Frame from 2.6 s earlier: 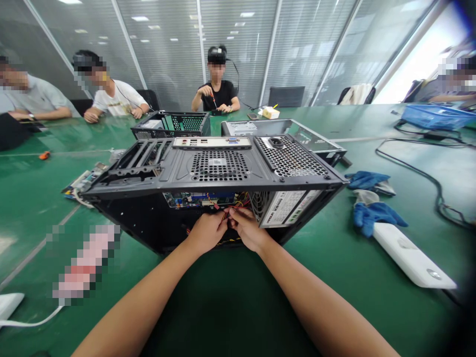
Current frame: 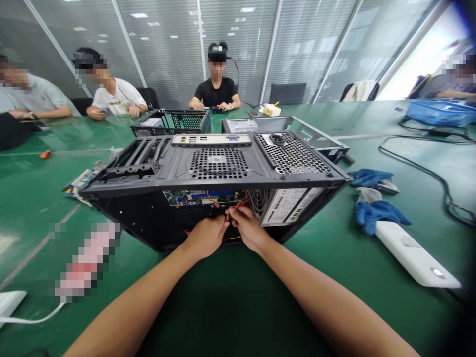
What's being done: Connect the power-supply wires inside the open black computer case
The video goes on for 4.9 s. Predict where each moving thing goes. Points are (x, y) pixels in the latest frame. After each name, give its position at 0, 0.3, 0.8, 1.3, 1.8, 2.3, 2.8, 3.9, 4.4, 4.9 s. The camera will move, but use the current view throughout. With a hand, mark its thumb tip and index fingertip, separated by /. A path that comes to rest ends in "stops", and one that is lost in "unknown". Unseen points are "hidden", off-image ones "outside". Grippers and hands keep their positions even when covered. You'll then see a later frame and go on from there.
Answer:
right hand: (229, 209)/(230, 212) (229, 208)/(231, 212) (230, 207)/(228, 212) (229, 208)/(230, 214) (230, 208)/(228, 211) (230, 208)/(232, 214) (230, 208)/(229, 211) (233, 206)/(231, 208) (237, 203)/(237, 205) (234, 205)/(234, 209)

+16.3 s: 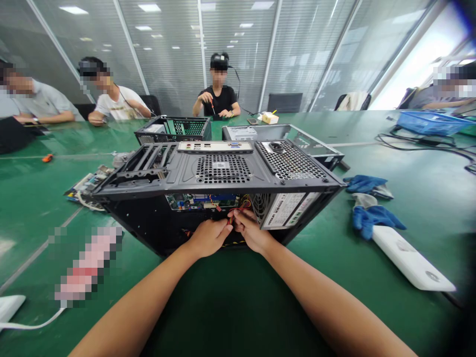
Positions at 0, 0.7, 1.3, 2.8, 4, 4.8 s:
right hand: (235, 210)/(231, 215) (234, 211)/(232, 216) (233, 211)/(232, 216) (236, 208)/(235, 213) (238, 206)/(239, 210) (238, 206)/(235, 213)

